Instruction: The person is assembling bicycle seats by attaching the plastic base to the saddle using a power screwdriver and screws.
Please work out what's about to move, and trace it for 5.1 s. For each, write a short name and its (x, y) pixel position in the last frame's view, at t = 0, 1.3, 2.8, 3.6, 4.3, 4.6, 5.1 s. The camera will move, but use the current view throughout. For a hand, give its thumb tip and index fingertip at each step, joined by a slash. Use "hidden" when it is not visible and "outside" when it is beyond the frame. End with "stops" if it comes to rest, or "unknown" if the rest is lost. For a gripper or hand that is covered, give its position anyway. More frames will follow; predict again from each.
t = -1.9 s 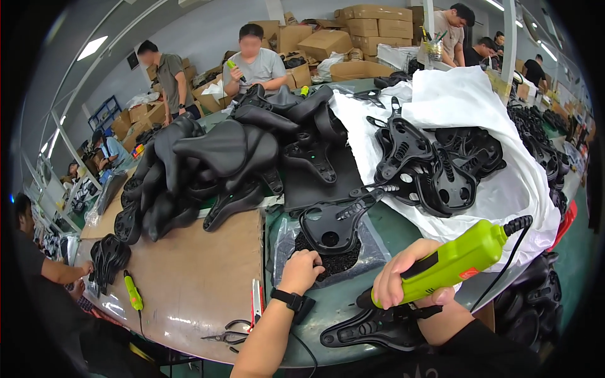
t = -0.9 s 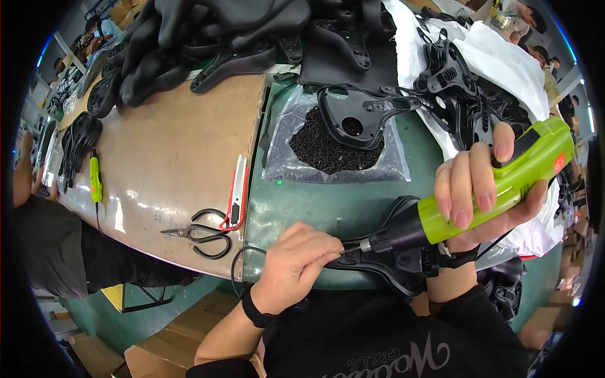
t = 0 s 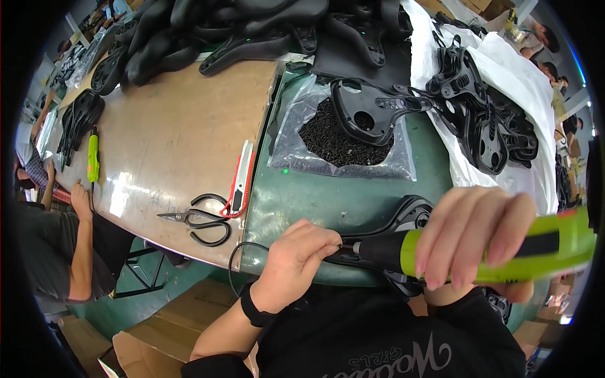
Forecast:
green power screwdriver: (487, 249) (411, 272) (529, 255) (535, 254) (524, 283) (522, 269) (531, 260)
black bicycle saddle with plastic base: (392, 248) (357, 245) (387, 246) stops
left hand: (332, 246)/(334, 245) (326, 239)/(336, 230) (327, 133)/(324, 131) (411, 199)/(407, 211) (432, 226)/(434, 237) (429, 219)/(431, 224) (406, 254)/(417, 234)
right hand: (523, 301)/(503, 254) (351, 325)/(326, 260) (528, 288)/(525, 241) (557, 279)/(557, 245) (523, 325)/(536, 290) (528, 311)/(538, 270) (536, 302)/(547, 253)

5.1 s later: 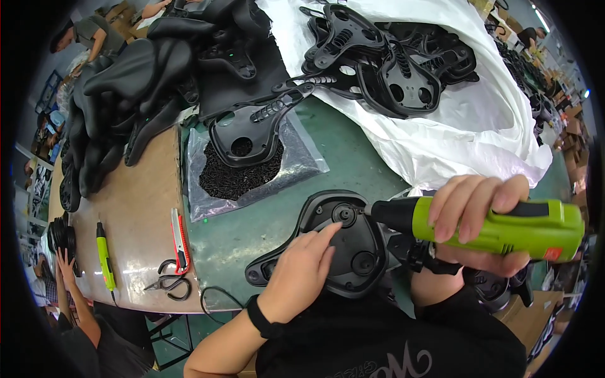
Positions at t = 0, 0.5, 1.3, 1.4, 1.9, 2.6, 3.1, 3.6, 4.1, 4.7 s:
green power screwdriver: (480, 225) (471, 194) (456, 211) (454, 211) (446, 200) (453, 208) (485, 218) (507, 210) (484, 234) (500, 230)
black bicycle saddle with plastic base: (329, 248) (328, 247) (330, 249) (329, 248) (326, 247) (329, 236) (345, 237) stops
left hand: (333, 255)/(339, 229) (315, 265)/(332, 231) (322, 266)/(333, 231) (324, 266)/(333, 231) (328, 256)/(328, 248) (314, 214)/(318, 236) (328, 208)/(330, 233) (342, 212)/(339, 235) (342, 220)/(349, 245) (258, 189)/(251, 177)
right hand: (515, 285)/(509, 204) (463, 251)/(421, 177) (412, 254)/(390, 203) (416, 255)/(389, 208) (406, 262)/(386, 209) (421, 264)/(399, 201) (472, 269)/(440, 217) (561, 229)/(536, 179) (540, 259)/(520, 208) (533, 266)/(506, 203)

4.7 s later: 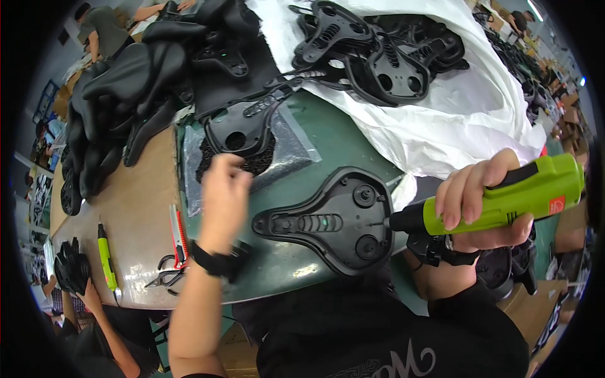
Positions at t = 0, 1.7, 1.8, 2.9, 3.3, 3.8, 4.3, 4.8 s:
green power screwdriver: (492, 201) (496, 251) (493, 250) (463, 211) (462, 174) (431, 164) (412, 130) (431, 196)
left hand: (251, 181)/(244, 169) (346, 219)/(347, 220) (346, 218)/(347, 219) (337, 222)/(343, 222) (339, 222)/(341, 213) (350, 232)/(351, 231) (353, 238)/(352, 238) (339, 211)/(342, 224)
right hand: (531, 238)/(494, 173) (459, 305)/(433, 264) (471, 304)/(442, 260) (524, 258)/(491, 198) (492, 229)/(453, 153) (430, 233)/(379, 167) (381, 209)/(348, 157) (390, 236)/(362, 197)

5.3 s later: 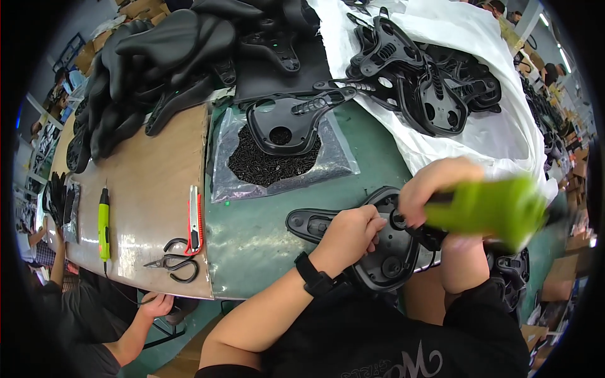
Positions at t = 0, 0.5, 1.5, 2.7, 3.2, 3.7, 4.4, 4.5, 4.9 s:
green power screwdriver: (477, 208) (507, 214) (495, 284) (429, 339) (450, 264) (497, 217) (429, 176) (421, 176) (396, 193)
black bicycle saddle with plastic base: (369, 236) (373, 235) (369, 235) (370, 233) (381, 223) (375, 244) outside hidden hidden
left hand: (384, 221)/(376, 232) (371, 217)/(373, 236) (360, 213)/(360, 189) (367, 215)/(354, 212) (380, 200)/(369, 200) (344, 259)/(364, 207) outside outside (181, 310)/(170, 285)
right hand: (447, 250)/(420, 203) (563, 224)/(541, 185) (483, 336)/(457, 291) (406, 347)/(392, 328) (485, 267)/(467, 231) (508, 208)/(499, 185) (426, 169)/(414, 167) (413, 173)/(403, 169) (386, 192)/(388, 177)

